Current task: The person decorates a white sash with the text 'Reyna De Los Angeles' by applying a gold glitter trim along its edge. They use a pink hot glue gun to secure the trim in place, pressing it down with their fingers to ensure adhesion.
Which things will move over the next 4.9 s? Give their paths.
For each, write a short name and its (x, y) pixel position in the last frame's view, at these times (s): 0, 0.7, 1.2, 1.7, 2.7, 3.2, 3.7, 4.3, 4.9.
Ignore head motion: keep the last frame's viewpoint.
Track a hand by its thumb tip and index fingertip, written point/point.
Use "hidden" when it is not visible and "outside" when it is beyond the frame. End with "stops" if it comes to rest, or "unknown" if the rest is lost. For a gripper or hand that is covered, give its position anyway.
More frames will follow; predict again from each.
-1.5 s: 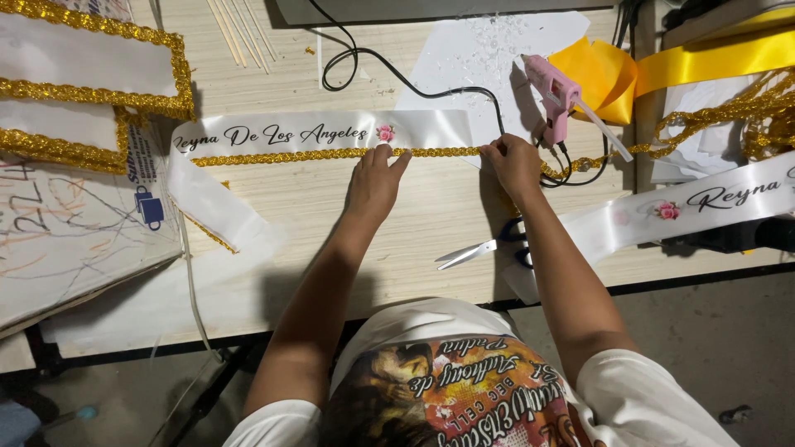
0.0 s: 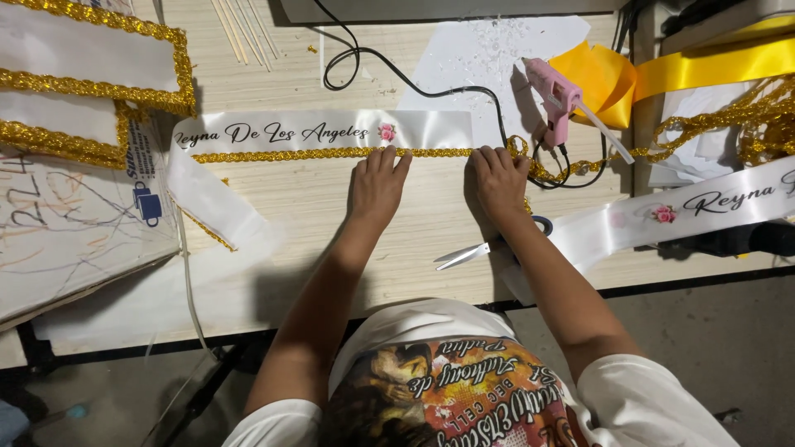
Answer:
gold glitter trim: (422, 153) (425, 152) (426, 154) (427, 152) (426, 153) (428, 154) (430, 153) (433, 152) (437, 145)
left hand: (394, 176)/(407, 152) (401, 176)/(418, 150) (404, 175)/(418, 151) (400, 177)/(419, 151) (383, 180)/(396, 161) (388, 187)/(402, 164) (389, 182)/(396, 158) (375, 171)/(372, 156) (341, 170)/(350, 164)
right hand: (481, 165)/(476, 151) (479, 168)/(473, 151) (436, 177)/(437, 156) (473, 181)/(466, 161) (487, 168)/(479, 155) (421, 178)/(421, 160) (456, 178)/(450, 162) (472, 172)/(470, 158) (476, 149)/(477, 140)

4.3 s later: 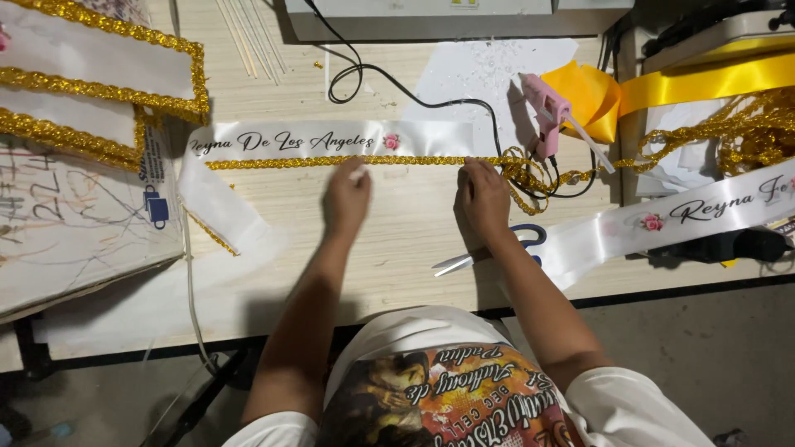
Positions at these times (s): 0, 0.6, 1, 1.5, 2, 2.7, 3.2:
left hand: (372, 178)/(369, 163) (339, 176)/(348, 170) (395, 177)/(414, 166) (406, 207)/(397, 182) (432, 224)/(423, 195) (413, 168)/(420, 169) (409, 165)/(411, 163)
right hand: (467, 180)/(465, 166) (470, 158)/(472, 149) (417, 166)/(412, 163) (398, 176)/(401, 185) (439, 178)/(433, 194) (461, 160)/(460, 169) (454, 167)/(454, 173)

